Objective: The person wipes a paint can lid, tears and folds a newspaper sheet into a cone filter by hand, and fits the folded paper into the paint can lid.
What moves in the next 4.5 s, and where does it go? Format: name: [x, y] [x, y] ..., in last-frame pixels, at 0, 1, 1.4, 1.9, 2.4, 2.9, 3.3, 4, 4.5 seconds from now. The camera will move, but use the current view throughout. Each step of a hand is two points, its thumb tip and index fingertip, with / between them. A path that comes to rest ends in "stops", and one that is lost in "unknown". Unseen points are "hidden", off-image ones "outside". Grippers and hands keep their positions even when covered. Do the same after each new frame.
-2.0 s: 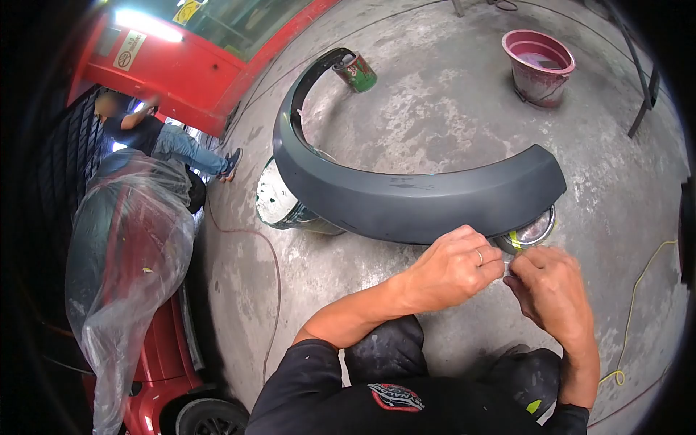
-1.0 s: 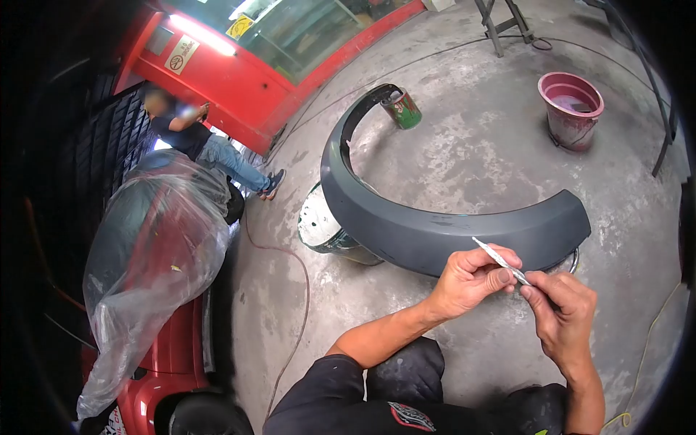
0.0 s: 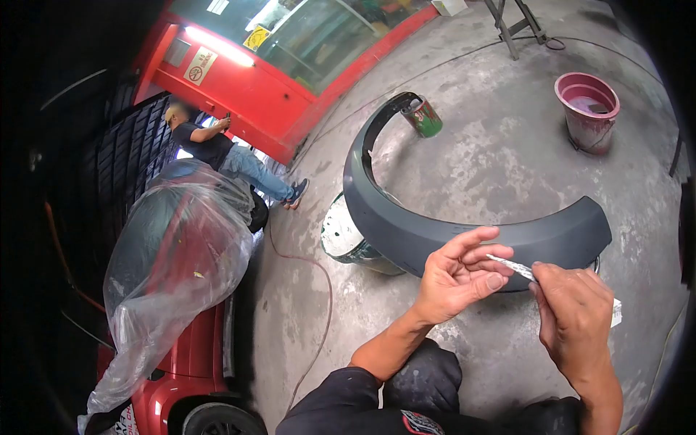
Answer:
folded newspaper cone: [526, 272] [519, 278] [526, 277] [522, 296] [519, 301] [521, 304] [516, 308] [517, 296] [518, 294]
left hand: [499, 283]/[496, 233] [495, 267]/[503, 243] [504, 276]/[510, 248] [509, 300]/[515, 293] [505, 306]/[510, 301] [513, 321]/[522, 296] [513, 320]/[516, 303] [508, 306]/[516, 288] [509, 305]/[518, 289]
right hand: [541, 289]/[540, 270] [541, 299]/[534, 277] [540, 293]/[536, 277] [532, 308]/[529, 298] [538, 320]/[529, 303] [535, 308]/[538, 290] [534, 313]/[532, 303] [537, 306]/[532, 289] [533, 306]/[529, 288]

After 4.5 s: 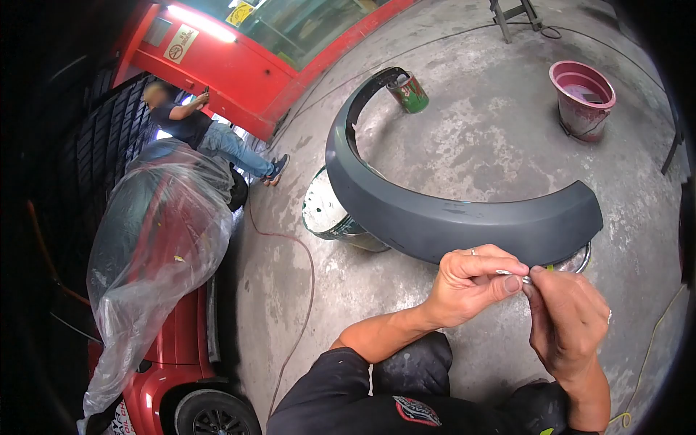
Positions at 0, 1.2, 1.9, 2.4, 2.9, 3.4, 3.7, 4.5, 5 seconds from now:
folded newspaper cone: [524, 278] [522, 280] [522, 277] [515, 269] [520, 275] [516, 281] [515, 277] [518, 268] [518, 262]
left hand: [513, 289]/[523, 272] [513, 297]/[521, 276] [507, 291]/[516, 271] [506, 276]/[516, 263] [506, 282]/[517, 268] [511, 294]/[517, 277] [510, 291]/[515, 277] [505, 269]/[514, 259] [493, 245]/[507, 237]
right hand: [539, 291]/[538, 273] [535, 291]/[544, 273] [534, 292]/[537, 279] [531, 286]/[530, 271] [530, 293]/[526, 278] [533, 291]/[532, 279] [532, 292]/[531, 282] [529, 280]/[534, 268] [524, 276]/[529, 262]

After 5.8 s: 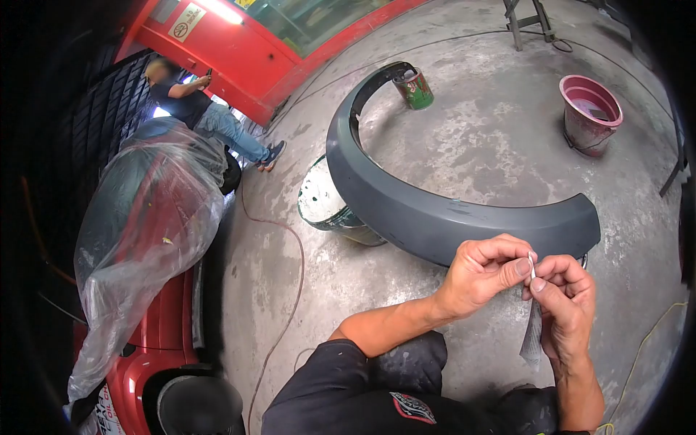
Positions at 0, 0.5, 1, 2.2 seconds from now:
left hand: [521, 269]/[530, 260] [516, 281]/[530, 271] [492, 250]/[509, 243] [519, 284]/[526, 282]
right hand: [537, 283]/[539, 269] [534, 293]/[532, 278] [533, 294]/[532, 281] [523, 296]/[518, 296]

